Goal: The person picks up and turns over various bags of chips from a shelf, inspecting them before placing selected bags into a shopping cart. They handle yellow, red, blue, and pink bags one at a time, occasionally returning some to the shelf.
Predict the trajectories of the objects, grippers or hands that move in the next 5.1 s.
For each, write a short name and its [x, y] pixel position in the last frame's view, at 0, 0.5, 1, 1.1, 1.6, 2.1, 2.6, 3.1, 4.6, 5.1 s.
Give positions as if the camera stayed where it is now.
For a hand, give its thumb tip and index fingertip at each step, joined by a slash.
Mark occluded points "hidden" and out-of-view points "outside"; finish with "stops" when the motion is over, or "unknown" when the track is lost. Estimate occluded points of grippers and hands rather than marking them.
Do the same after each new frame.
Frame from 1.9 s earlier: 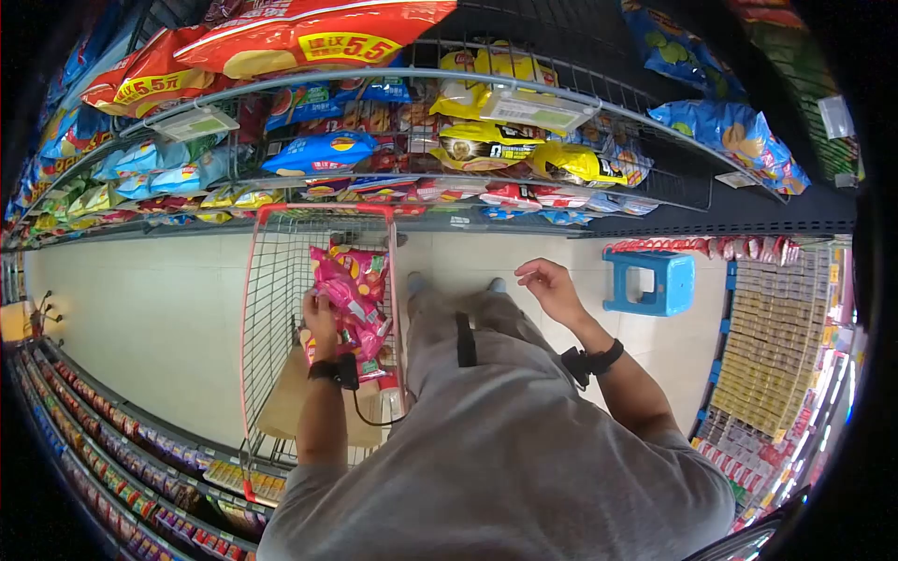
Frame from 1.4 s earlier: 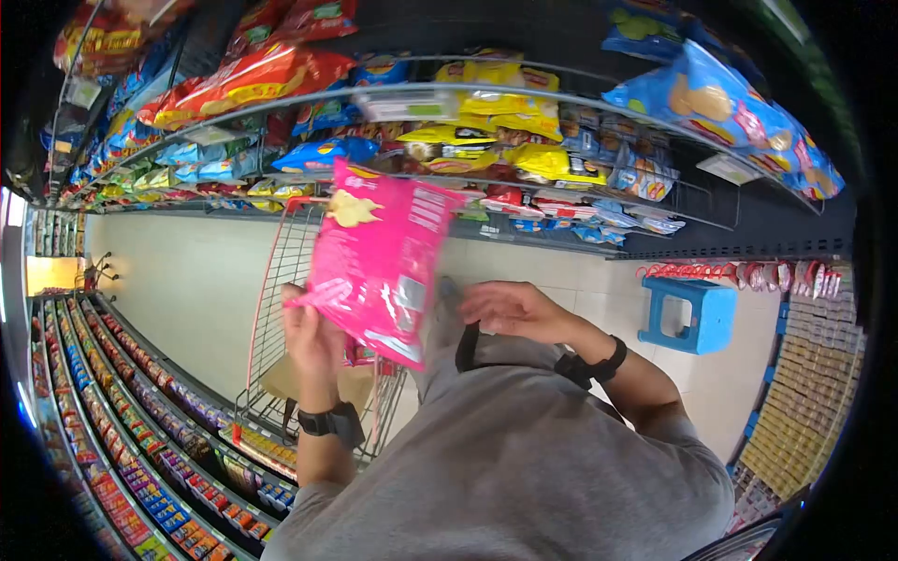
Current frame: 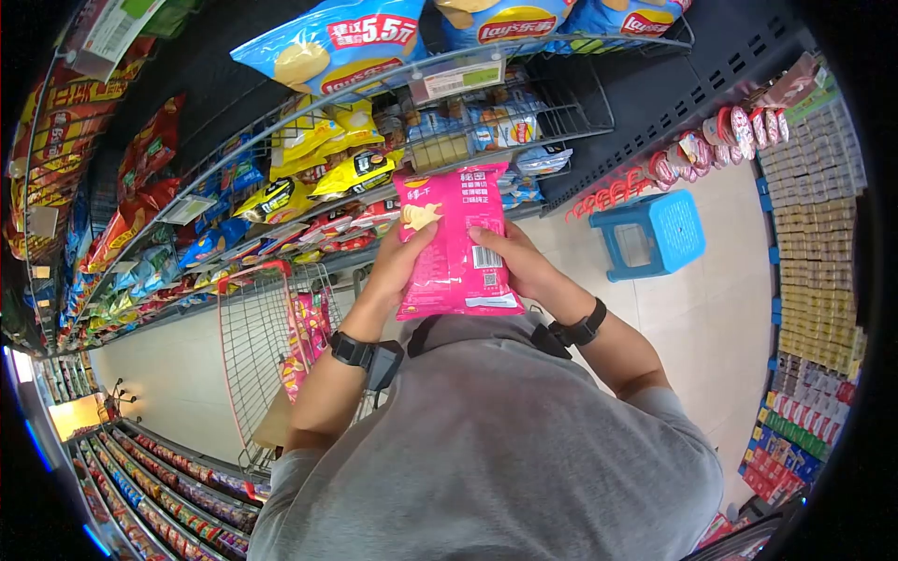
pink Lay's chip bag: [455, 243] [405, 224] [333, 267] [343, 268] [439, 222] [485, 147] [455, 115] [429, 90] stops
pink Lay's chip bag: hidden hidden hidden hidden hidden hidden hidden [251, 388] [248, 398] [165, 407]
left hand: [434, 225]/[434, 211] [360, 274]/[340, 221] [289, 284]/[283, 251] [297, 287]/[292, 254] [400, 246]/[398, 208] [463, 121]/[452, 116] [445, 178]/[445, 160] [406, 362]/[404, 355] [307, 395]/[308, 396] [247, 387]/[242, 385]
right hand: [474, 228]/[465, 220] [384, 262]/[400, 202] [310, 285]/[324, 225] [317, 299]/[330, 243] [434, 223]/[440, 210] [496, 117]/[494, 112] [463, 137]/[460, 119] [393, 270]/[385, 270] [330, 350]/[328, 347] [328, 366]/[325, 361]

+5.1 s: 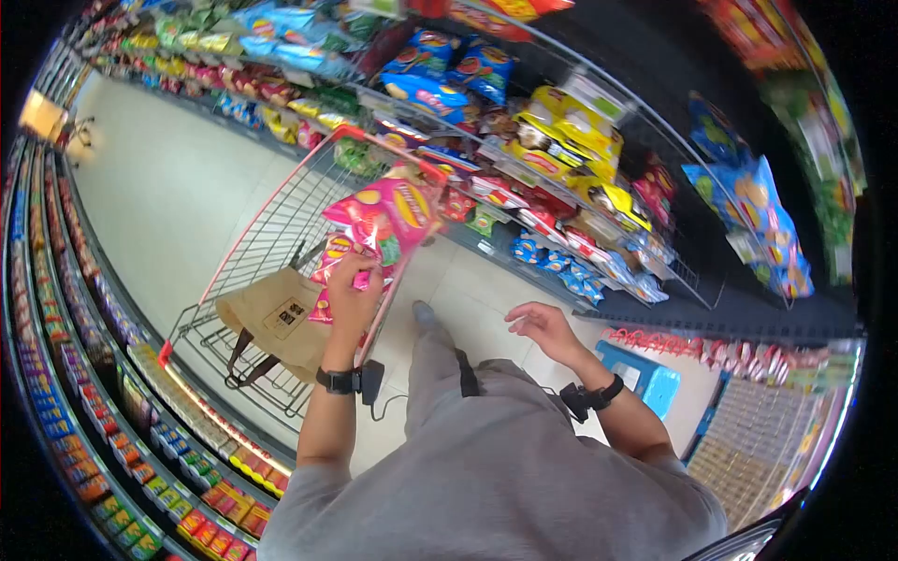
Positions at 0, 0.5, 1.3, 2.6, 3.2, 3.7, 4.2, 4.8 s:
pink Lay's chip bag: [389, 215] [701, 455] [681, 448] [712, 313] [728, 309] hidden hidden hidden
left hand: [376, 270]/[374, 263] [597, 437]/[611, 440] [663, 395]/[656, 383] [679, 318]/[674, 286] [705, 291]/[703, 286] [653, 191]/[644, 178] [648, 191]/[641, 179] [643, 195]/[637, 184]
right hand: [518, 324]/[511, 316] [634, 396]/[586, 404] [676, 422]/[669, 406] [686, 330]/[691, 316] [726, 314]/[718, 302] [699, 247]/[705, 239] [690, 239]/[695, 233] [684, 237]/[688, 229]

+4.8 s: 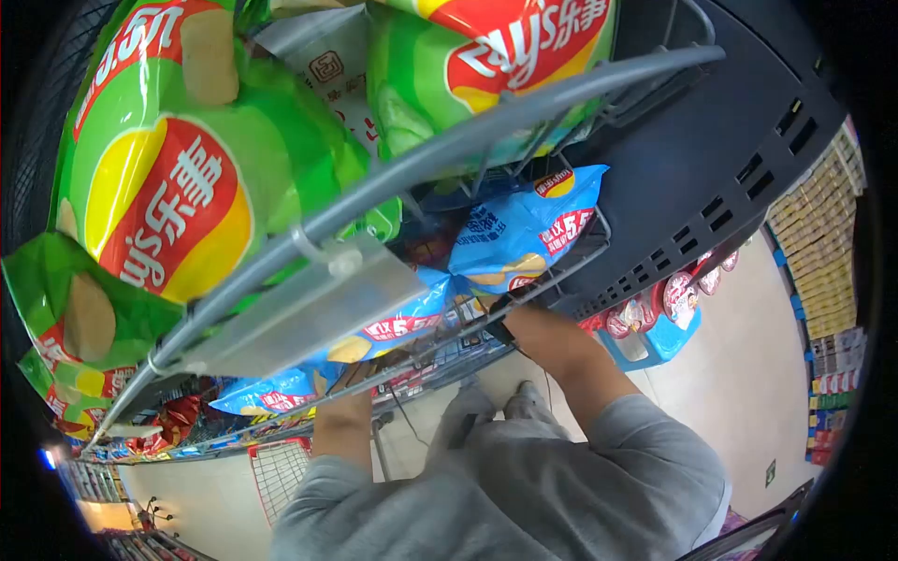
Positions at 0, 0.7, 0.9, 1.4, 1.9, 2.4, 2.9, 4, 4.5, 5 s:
pink Lay's chip bag: hidden hidden hidden [332, 501] [332, 501] [332, 501] [332, 501] [322, 502] [292, 524] [367, 520]
left hand: [377, 315]/[370, 308] [457, 420]/[459, 411] [431, 466]/[433, 457] [358, 530]/[357, 524] [348, 553]/[344, 549] [354, 545]/[355, 543] [341, 533]/[344, 530] [344, 514]/[345, 515] [296, 532]/[297, 530] [352, 549]/[351, 547]
right hand: [457, 276]/[457, 258] [462, 359]/[464, 354] [460, 370]/[456, 366] [367, 504]/[366, 502] [341, 534]/[341, 532] [308, 518]/[310, 517] [302, 512]/[305, 511] [339, 505]/[341, 503] [356, 514]/[356, 510] [397, 501]/[389, 522]

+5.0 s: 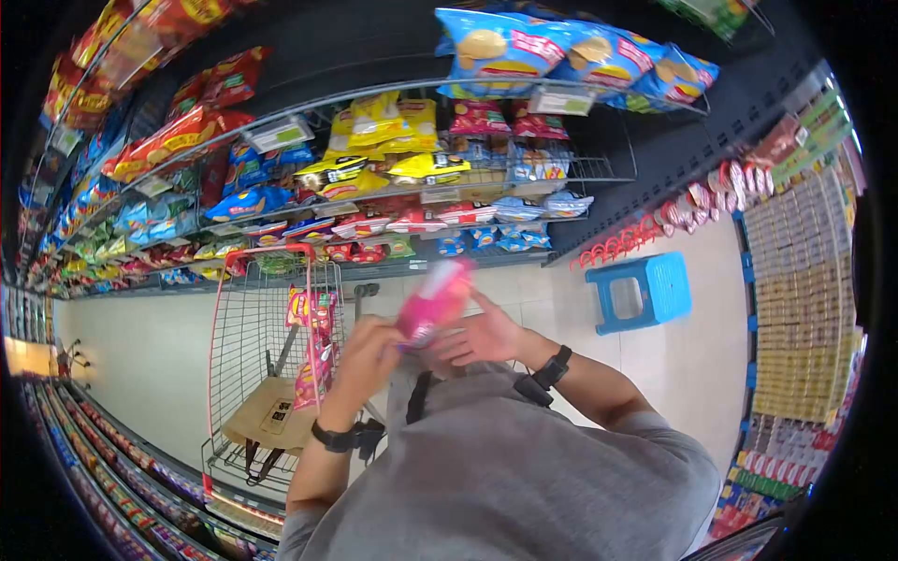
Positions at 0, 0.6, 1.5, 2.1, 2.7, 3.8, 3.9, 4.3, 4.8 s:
pink Lay's chip bag: [435, 302] [552, 307] [516, 261] [501, 219] [549, 164] [510, 161] [510, 161] [510, 161] hidden
left hand: [392, 347]/[399, 339] [501, 360]/[521, 358] [444, 282]/[452, 277] [506, 232]/[491, 191] [551, 155]/[539, 131] [411, 246]/[413, 240] [373, 286]/[376, 280] [307, 395]/[304, 389] [298, 413]/[300, 417]
right hand: [470, 292]/[437, 330] [582, 279]/[559, 274] [552, 241]/[532, 241] [508, 252]/[530, 212] [578, 153]/[577, 138] [512, 185]/[507, 181] [465, 220]/[459, 217] [333, 319]/[329, 315] [282, 332]/[289, 324]

